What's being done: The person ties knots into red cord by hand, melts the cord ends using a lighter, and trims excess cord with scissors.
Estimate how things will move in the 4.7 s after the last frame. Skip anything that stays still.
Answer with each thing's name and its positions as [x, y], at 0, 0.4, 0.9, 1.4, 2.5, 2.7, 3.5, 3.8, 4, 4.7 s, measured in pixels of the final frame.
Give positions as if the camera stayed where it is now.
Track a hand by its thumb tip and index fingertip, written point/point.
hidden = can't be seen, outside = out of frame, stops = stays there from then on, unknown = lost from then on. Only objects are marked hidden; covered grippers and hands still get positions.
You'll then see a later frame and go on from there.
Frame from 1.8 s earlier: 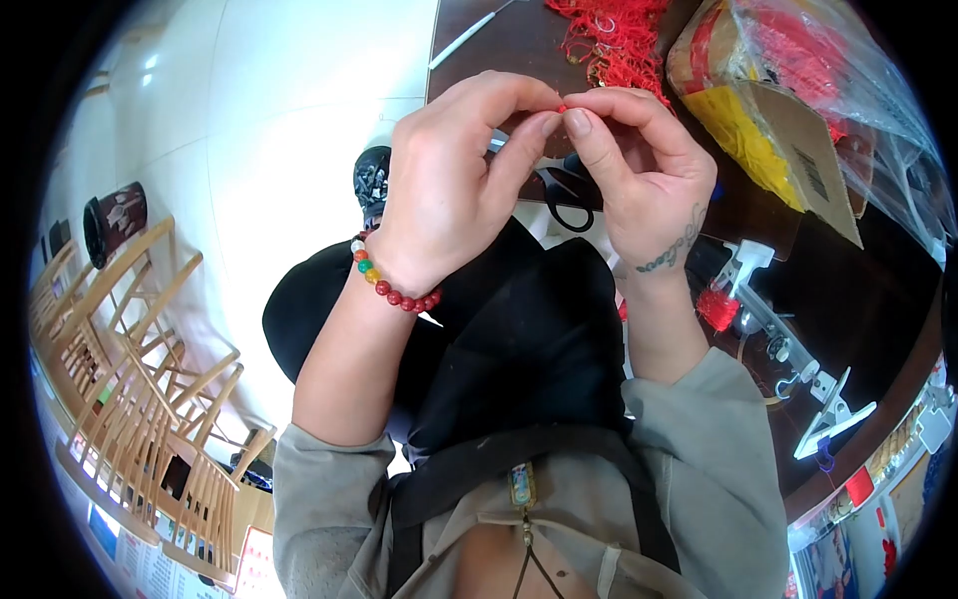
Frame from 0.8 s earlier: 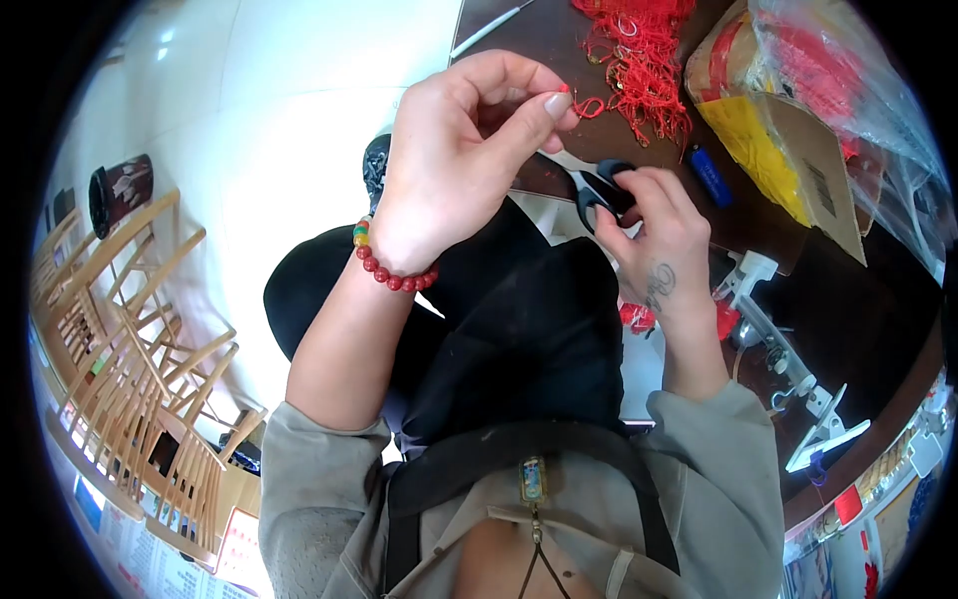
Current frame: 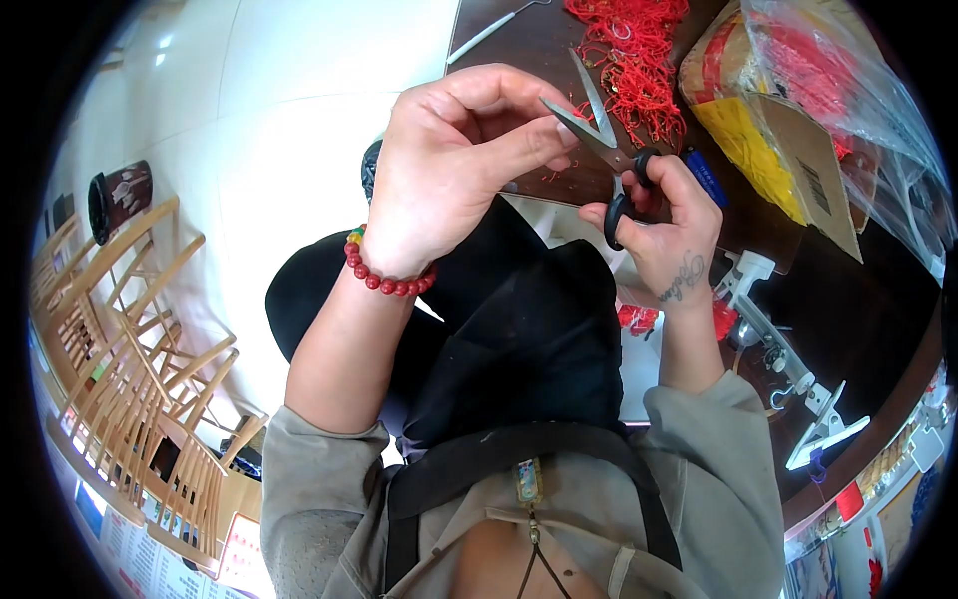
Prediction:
black-handled scissors: [615, 154] [616, 158] [617, 161] [666, 154] [623, 163] [625, 162] [627, 165] [650, 137] [614, 149] [588, 157]
knotted red cord piece: [576, 115] [580, 116] [580, 126] [588, 119] [587, 122] [587, 127] [592, 134] [594, 127] [594, 129] [582, 125]
left hand: [551, 131]/[564, 109] [553, 135]/[569, 107] [555, 132]/[571, 115] [571, 128]/[581, 122] [577, 136]/[588, 118] [577, 136]/[593, 120] [579, 139]/[596, 132] [582, 138]/[593, 131] [581, 140]/[589, 129] [564, 141]/[566, 124]
right hand: [589, 205]/[631, 177] [596, 202]/[633, 175] [592, 201]/[626, 179] [589, 194]/[633, 182] [597, 200]/[639, 181] [597, 202]/[641, 181] [601, 199]/[641, 188] [634, 177]/[664, 166] [633, 182]/[663, 161] [620, 162]/[625, 140]

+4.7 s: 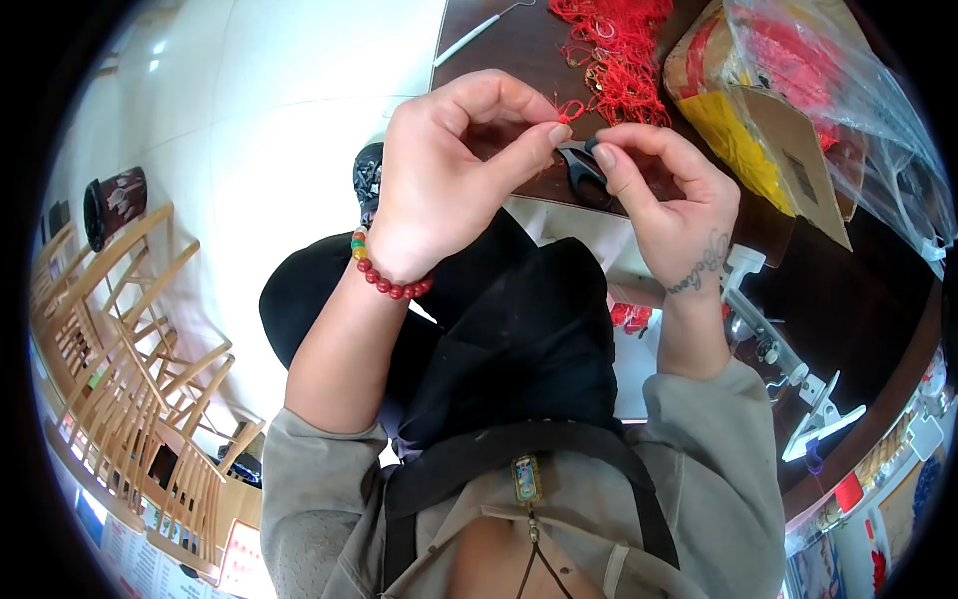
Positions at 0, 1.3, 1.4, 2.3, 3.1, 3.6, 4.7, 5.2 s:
blue lighter: [692, 170] [692, 170] [692, 170] [710, 176] [605, 161] [591, 163] [668, 197] [662, 188]
knotted red cord piece: [564, 121] [572, 132] [571, 133] [563, 119] [568, 117] [571, 119] [577, 119] [585, 129]
left hand: [547, 137]/[548, 121] [558, 139]/[560, 134] [556, 140]/[561, 136] [554, 120]/[560, 121] [559, 119]/[562, 126] [566, 120]/[570, 128] [565, 120]/[573, 129] [575, 136]/[577, 131]
right hand: [603, 156]/[607, 135] [574, 141]/[587, 133] [574, 141]/[585, 133] [697, 185]/[712, 161] [635, 131]/[583, 178] [616, 138]/[570, 181] [602, 168]/[615, 131] [591, 151]/[598, 134]

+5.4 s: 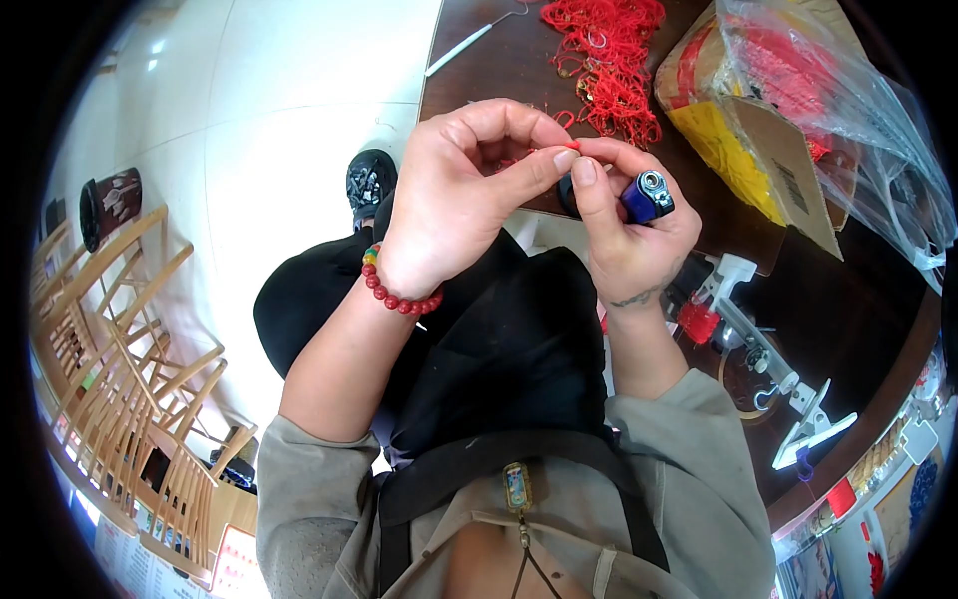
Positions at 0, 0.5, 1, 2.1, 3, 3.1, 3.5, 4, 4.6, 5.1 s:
blue lighter: [647, 196] [652, 165] [645, 195] [650, 209] [649, 185] [652, 171] [611, 182] [602, 182] [644, 186] [651, 238]
knotted red cord piece: [573, 147] [576, 154] [576, 149] [592, 163] [581, 157] [581, 155] [579, 147] [579, 148] [580, 152] [585, 146]
left hand: [562, 154]/[564, 144] [562, 167]/[561, 156] [567, 165]/[565, 151] [568, 179]/[579, 151] [564, 168]/[567, 159] [567, 165]/[570, 156] [567, 154]/[569, 145] stops
right hand: [576, 164]/[582, 146] [588, 152]/[587, 149] [586, 162]/[595, 145] [596, 170]/[606, 157] [592, 158]/[596, 150] [599, 154]/[597, 152] [627, 149]/[588, 200] [622, 169]/[585, 201] [614, 191]/[601, 181] [582, 230]/[609, 155]

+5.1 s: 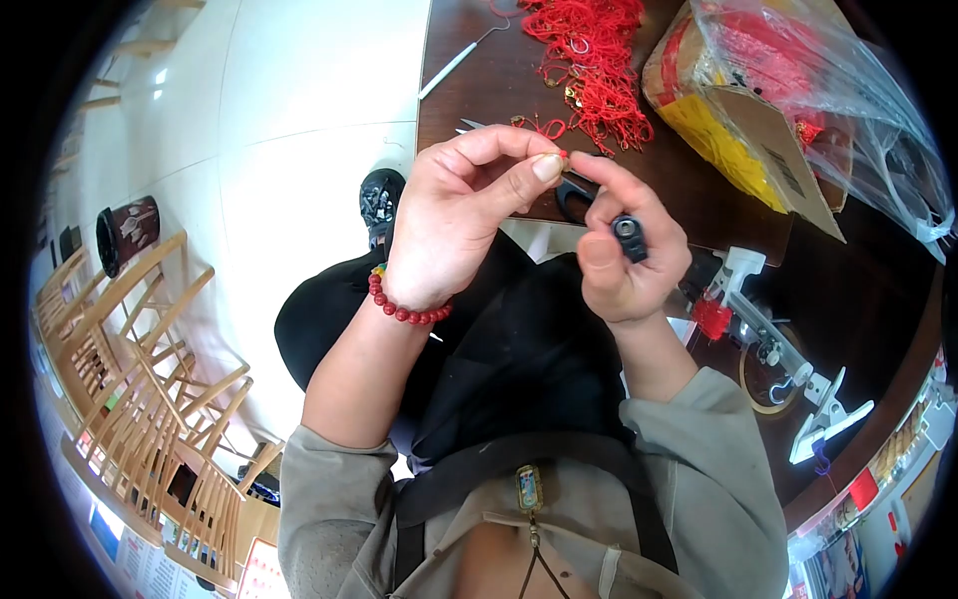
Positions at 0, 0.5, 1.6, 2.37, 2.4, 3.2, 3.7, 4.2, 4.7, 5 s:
blue lighter: [629, 237] [649, 230] [636, 194] [597, 190] [597, 191] [588, 192] [618, 230] [639, 216] [633, 196] [633, 205]
knotted red cord piece: [563, 154] [559, 152] [560, 176] [560, 166] stops
left hand: [549, 164]/[560, 160] [546, 163]/[554, 155] [550, 184]/[545, 173] [552, 170]/[556, 168] [552, 170]/[557, 168] [549, 169]/[554, 167] [546, 165]/[554, 167] [541, 163]/[553, 163] [540, 171]/[549, 170] [543, 175]/[546, 169]
right hand: [564, 235]/[587, 160] [577, 219]/[596, 156] [574, 173]/[577, 168] [615, 160]/[574, 198] [615, 161]/[572, 198] [604, 174]/[571, 200] [577, 252]/[584, 159] [565, 192]/[579, 156] [559, 175]/[566, 161] [561, 180]/[569, 166]

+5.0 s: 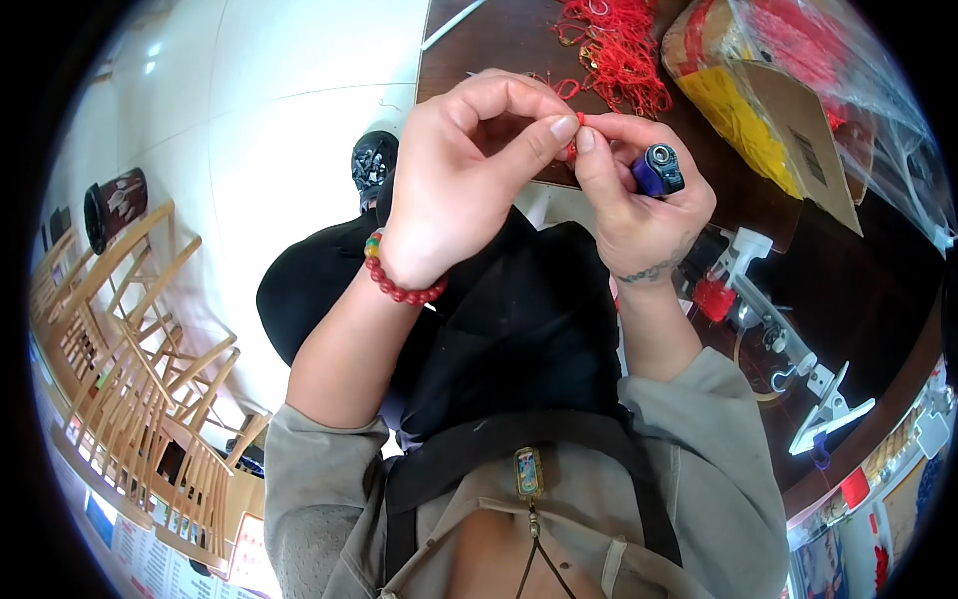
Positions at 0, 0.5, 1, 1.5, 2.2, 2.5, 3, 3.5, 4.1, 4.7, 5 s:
blue lighter: [657, 169] [655, 158] [656, 148] [651, 150] [624, 144] [640, 136] [638, 137] [641, 130] [638, 130] [613, 135] [634, 116]
knotted red cord piece: [579, 120] [580, 116] [578, 118] [578, 122] [566, 119] [569, 117] [573, 115] [569, 115] [564, 113] [554, 109] [561, 116]
left hand: [561, 128]/[565, 123] [557, 125]/[563, 116] [555, 122]/[551, 113] [539, 128]/[548, 113] [536, 129]/[543, 120] [539, 124]/[545, 116] [548, 127]/[555, 112] [543, 128]/[549, 116] [533, 120]/[541, 113] [523, 118]/[531, 106] [517, 105]/[535, 81]
right hand: [579, 136]/[590, 122] [576, 134]/[583, 110] [575, 136]/[580, 115] [576, 136]/[579, 127] [563, 134]/[576, 126] [571, 128]/[572, 126] [575, 126]/[576, 123] [577, 127]/[572, 122] [570, 125]/[570, 118] [560, 121]/[564, 117] [572, 120]/[564, 108]

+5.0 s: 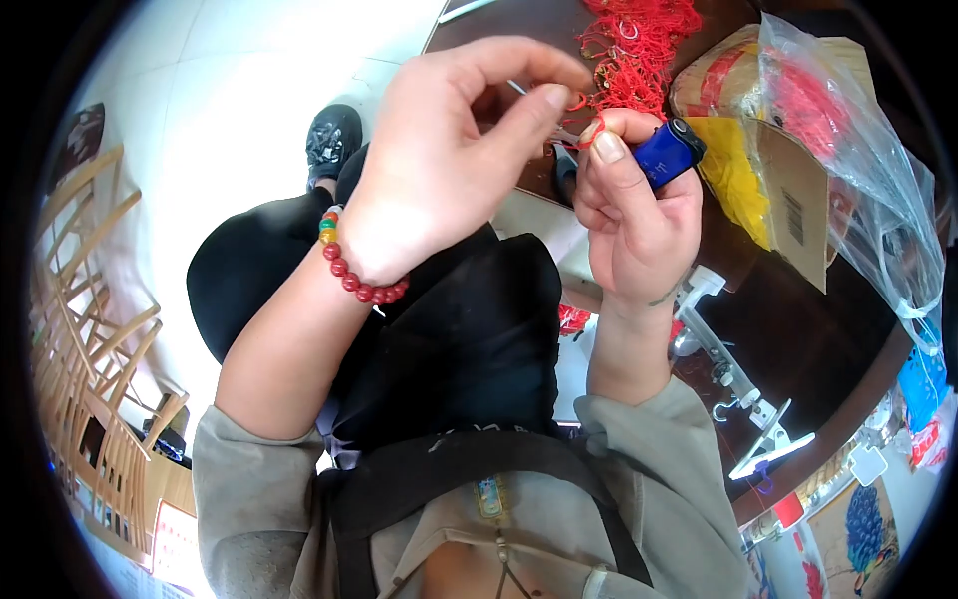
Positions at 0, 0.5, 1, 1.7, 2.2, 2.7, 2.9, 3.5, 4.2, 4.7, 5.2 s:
black-handled scissors: [558, 156] [558, 156] [558, 156] [558, 156] [558, 156] [558, 156] [558, 156] [567, 139] [587, 154] [584, 162] [589, 169]
blue lighter: [668, 153] [685, 154] [682, 156] [656, 186] [674, 158] [665, 196] [700, 205] [692, 195] stops
knotted red cord piece: [594, 132] [612, 147] [611, 145] [587, 145] [624, 133] [612, 111] [581, 88] [541, 116] [526, 146] stops
left hand: [553, 107]/[573, 88] [574, 120]/[592, 102] [574, 120]/[598, 93] [572, 150]/[590, 98] [595, 159]/[622, 115] [576, 122]/[592, 99] [564, 89]/[578, 93] [534, 88]/[550, 107] [528, 92]/[557, 99] [523, 97]/[566, 105] [525, 101]/[569, 109]
right hand: [607, 140]/[598, 124] [636, 150]/[621, 149] [634, 152]/[621, 152] [597, 153]/[604, 146] [636, 141]/[617, 136] [616, 160]/[588, 118] [674, 190]/[693, 164] [591, 187]/[614, 160] [550, 251]/[595, 193] [558, 235]/[600, 206] [563, 239]/[604, 216]

